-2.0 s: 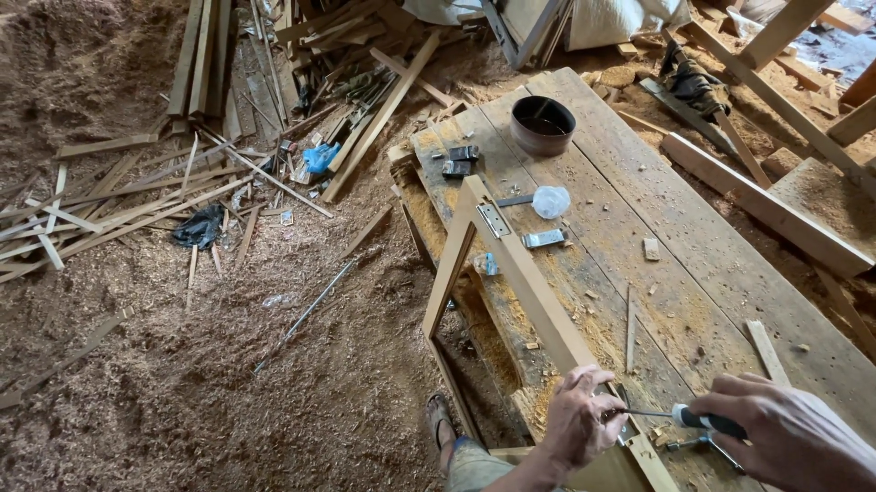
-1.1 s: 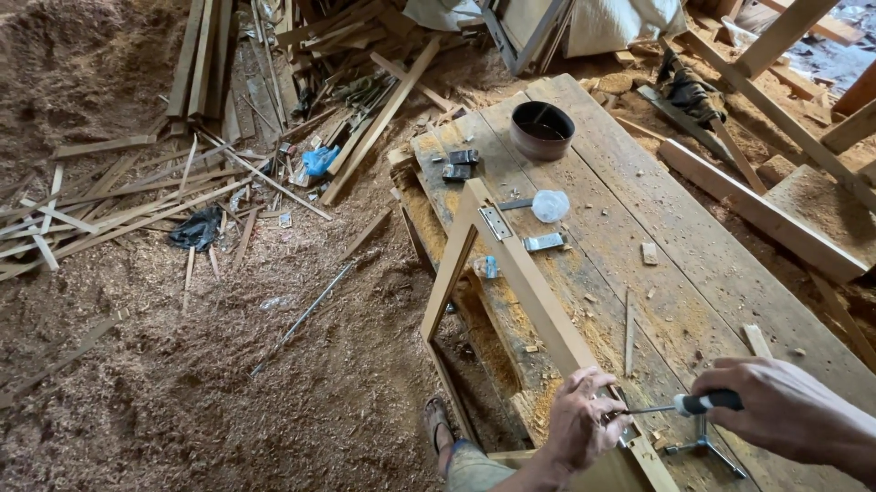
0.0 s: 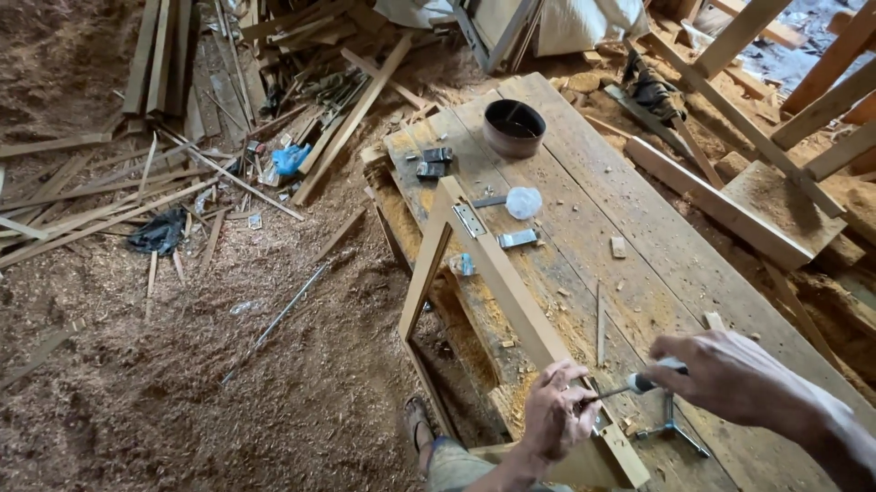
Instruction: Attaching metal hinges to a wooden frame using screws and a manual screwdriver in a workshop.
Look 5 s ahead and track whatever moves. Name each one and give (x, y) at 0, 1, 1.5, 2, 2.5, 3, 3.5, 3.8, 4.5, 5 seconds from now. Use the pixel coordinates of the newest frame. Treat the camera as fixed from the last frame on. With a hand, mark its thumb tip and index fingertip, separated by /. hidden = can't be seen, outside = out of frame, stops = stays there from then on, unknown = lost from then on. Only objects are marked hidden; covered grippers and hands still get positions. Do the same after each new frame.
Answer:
left hand: (599, 404)/(594, 397) (584, 404)/(585, 413) (599, 402)/(594, 393) (595, 405)/(591, 398) (595, 406)/(595, 401) (596, 405)/(594, 400) (601, 407)/(599, 400) (599, 404)/(597, 398) (597, 404)/(594, 395) (595, 400)/(590, 393)
right hand: (646, 373)/(659, 379) (664, 376)/(653, 355) (643, 366)/(658, 361) (661, 392)/(654, 363) (664, 398)/(653, 381) (655, 401)/(644, 377) (662, 397)/(657, 381) (660, 411)/(643, 375) (649, 376)/(668, 380) (658, 396)/(652, 377)

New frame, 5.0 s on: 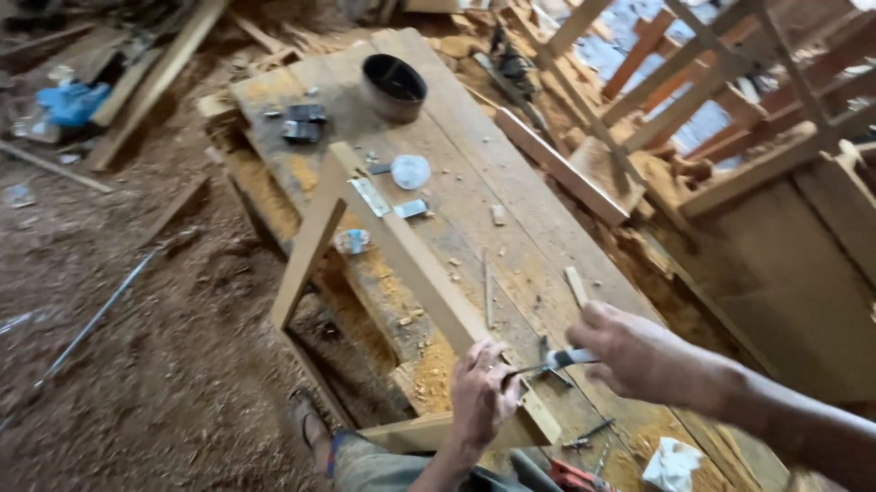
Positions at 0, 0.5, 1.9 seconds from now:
metal hinge: (515, 387) (515, 388) (494, 374)
left hand: (519, 376)/(515, 370) (516, 378)/(513, 368) (511, 390)/(458, 357)
right hand: (583, 366)/(574, 349) (581, 360)/(579, 356) (583, 369)/(559, 360)

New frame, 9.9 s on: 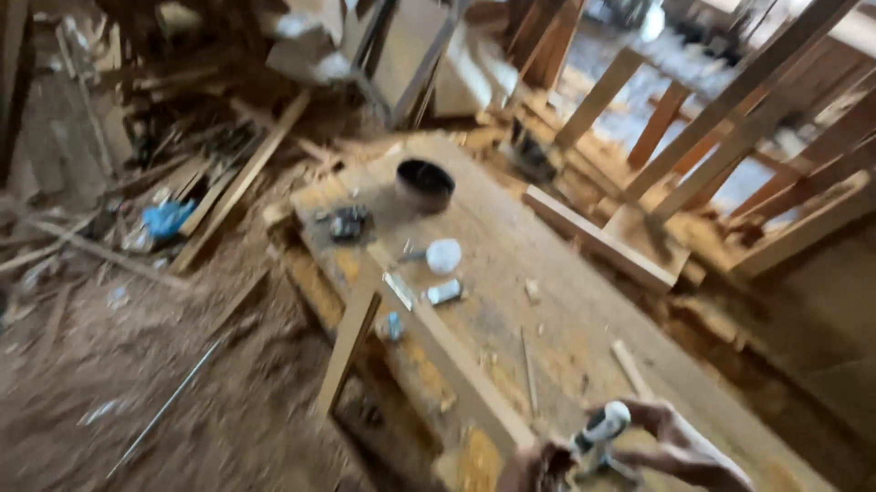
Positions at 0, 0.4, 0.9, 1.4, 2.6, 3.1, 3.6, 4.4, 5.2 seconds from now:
wooden frame: (458, 372) (460, 368) (453, 364) (460, 368) (480, 379) (491, 380) (476, 374) (457, 366) (448, 376)
black and white screwdriver: (591, 435) (601, 461) (601, 451) (584, 445) outside hidden hidden outside hidden
metal hinge: hidden hidden hidden hidden (543, 473) (553, 480) (545, 475) (539, 471) (521, 466)
left hand: (570, 460)/(565, 456) (582, 463)/(581, 457) (567, 462)/(576, 457) (578, 466)/(577, 455) (542, 476)/(532, 483) outside/(534, 486) (544, 482)/(549, 471) (481, 427)/(486, 409) (368, 297)/(390, 288)
right hand: (610, 451)/(590, 416) (609, 467)/(606, 450) (650, 455)/(648, 444) (588, 451)/(597, 458) outside outside/(579, 490) (565, 490)/(561, 478) outside/(560, 481) (532, 458)/(549, 453)

